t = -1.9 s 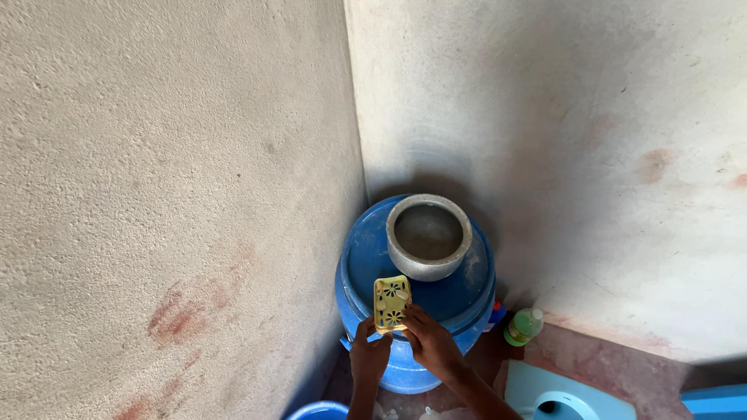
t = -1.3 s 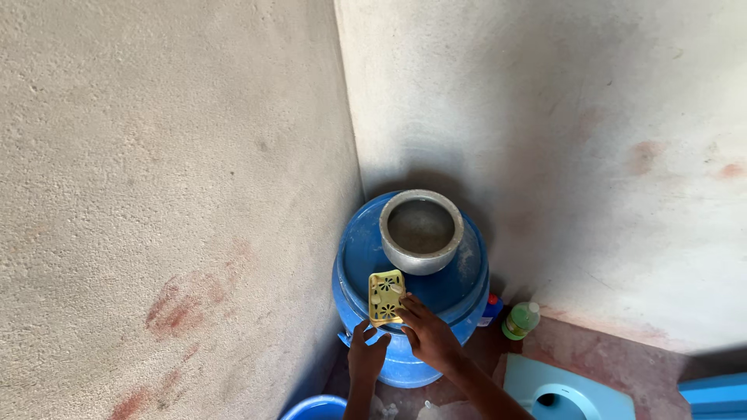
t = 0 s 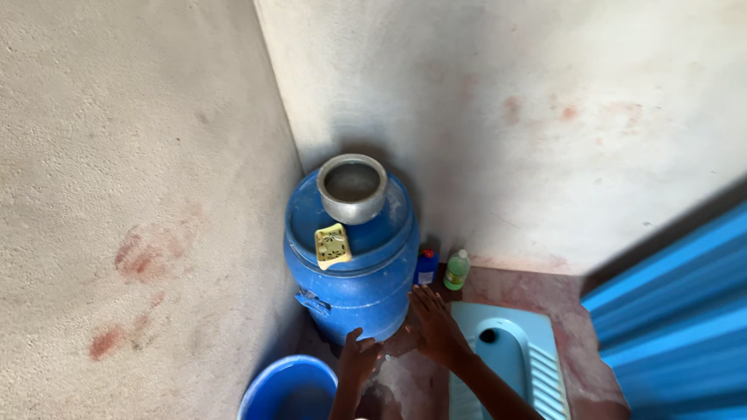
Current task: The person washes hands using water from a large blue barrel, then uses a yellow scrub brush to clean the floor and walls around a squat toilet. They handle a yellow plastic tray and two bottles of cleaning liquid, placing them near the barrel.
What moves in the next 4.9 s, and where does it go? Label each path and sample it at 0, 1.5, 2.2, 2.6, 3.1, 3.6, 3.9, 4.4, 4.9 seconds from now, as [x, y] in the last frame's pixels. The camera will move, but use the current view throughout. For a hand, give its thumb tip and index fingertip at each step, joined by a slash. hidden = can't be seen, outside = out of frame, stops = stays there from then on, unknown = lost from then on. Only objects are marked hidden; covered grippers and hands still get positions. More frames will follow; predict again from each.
green bottle with white cap: [456, 271] [456, 271] [456, 271] [456, 271] [456, 271] [452, 256] [453, 260] [458, 262] [479, 296]
left hand: [380, 343]/[359, 329] [530, 397]/[533, 374] [514, 322]/[515, 302] [485, 295]/[483, 279] [460, 270]/[460, 253] [453, 270]/[452, 255] [456, 274]/[451, 261] [460, 281]/[458, 263] [481, 309]/[476, 290]
right hand: [408, 327]/[409, 292] [532, 380]/[535, 350] [515, 313]/[520, 290] [485, 289]/[486, 268] [463, 269]/[464, 253] [452, 269]/[453, 254] [453, 274]/[452, 261] [461, 280]/[459, 265] [477, 310]/[478, 291]

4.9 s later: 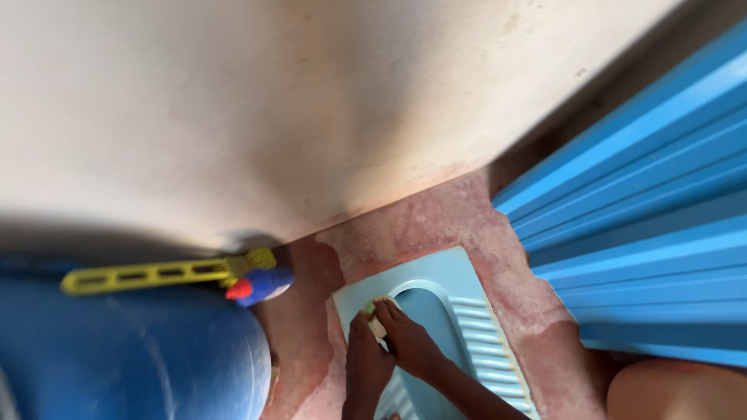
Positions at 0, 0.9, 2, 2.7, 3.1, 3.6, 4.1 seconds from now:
green bottle with white cap: [377, 314] outside outside outside outside outside outside
left hand: [388, 342]/[367, 310] outside outside outside outside outside outside
right hand: [382, 340]/[372, 307] outside outside outside outside outside outside

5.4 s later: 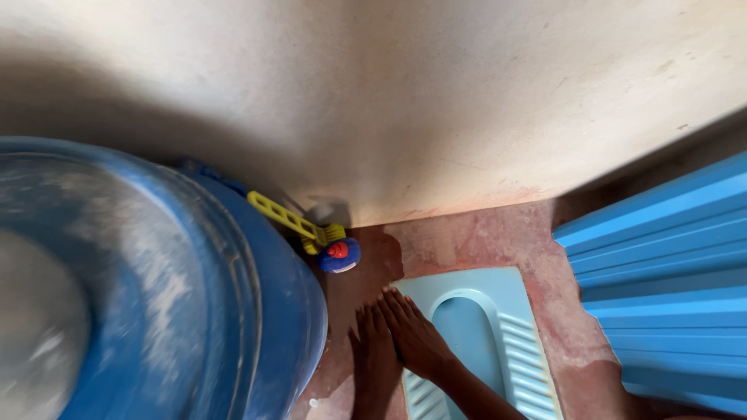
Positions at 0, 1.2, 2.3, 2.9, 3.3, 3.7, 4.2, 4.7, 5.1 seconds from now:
blue bottle with red cap: [338, 254] [344, 261] [351, 413] outside outside outside outside stops
left hand: [395, 339]/[377, 303] [369, 284]/[355, 263] outside outside outside outside outside outside outside/[349, 418]
right hand: [399, 333]/[379, 298] [363, 285]/[351, 258] outside/[350, 407] outside outside outside outside outside outside/[349, 409]

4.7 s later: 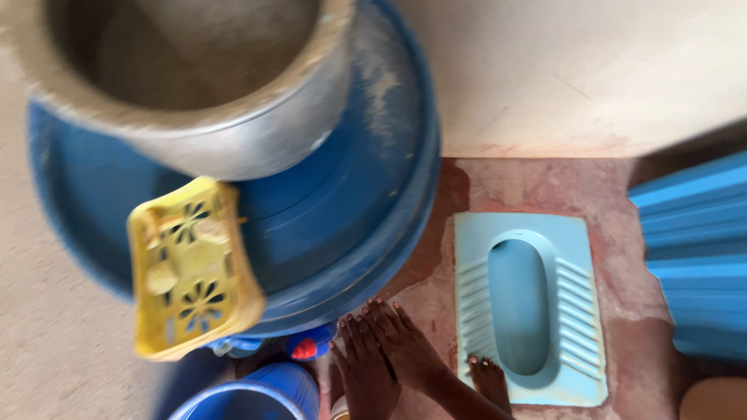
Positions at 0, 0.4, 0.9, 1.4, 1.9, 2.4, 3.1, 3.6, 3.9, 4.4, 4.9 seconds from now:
yellow scrub brush: [446, 127] [446, 127] [446, 127] [446, 127] [446, 127] [421, 81] [502, 108] [719, 190] outside outside outside
left hand: [383, 354]/[362, 315] [441, 329]/[427, 289] [474, 269]/[464, 231] [452, 209]/[438, 166] [422, 161]/[379, 137] [432, 137]/[385, 136] [461, 154]/[419, 140] [537, 201]/[520, 167] [613, 246]/[595, 213] outside outside
right hand: [381, 345]/[366, 314] [444, 315]/[430, 280] [479, 259]/[472, 222] [456, 198]/[452, 163] [390, 152]/[394, 110] [380, 136]/[378, 117] [430, 174]/[433, 149] [489, 217]/[497, 198] [580, 255]/[599, 214] [724, 328]/[743, 309] outside

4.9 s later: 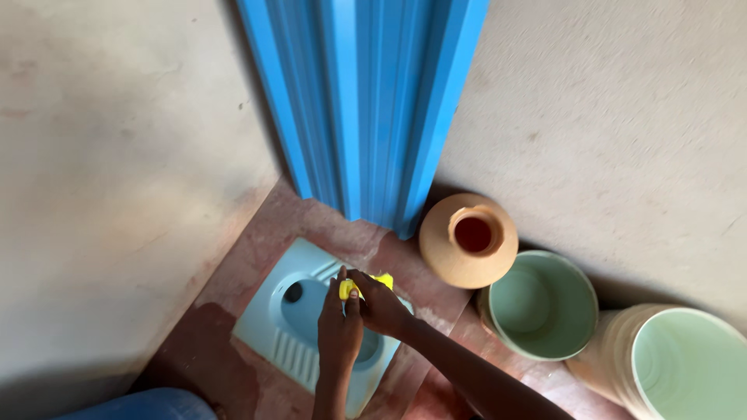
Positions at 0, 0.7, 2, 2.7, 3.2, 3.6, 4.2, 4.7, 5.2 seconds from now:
yellow scrub brush: [356, 287] [416, 219] [365, 181] [280, 194] [261, 178] [259, 164] [266, 149] stops
left hand: [352, 290]/[341, 268] [421, 220]/[414, 203] [368, 181]/[361, 171] [285, 195]/[280, 187] [272, 184]/[273, 174] [261, 165]/[261, 154] [257, 164]/[247, 160] [257, 188]/[255, 183] [279, 209]/[273, 201]
right hand: [349, 302]/[344, 280] [411, 230]/[409, 211] [363, 198]/[359, 179] [285, 209]/[279, 195] [276, 193]/[274, 185] [263, 182]/[265, 162] [254, 173]/[267, 155] [273, 185]/[271, 154] [278, 196]/[267, 169]

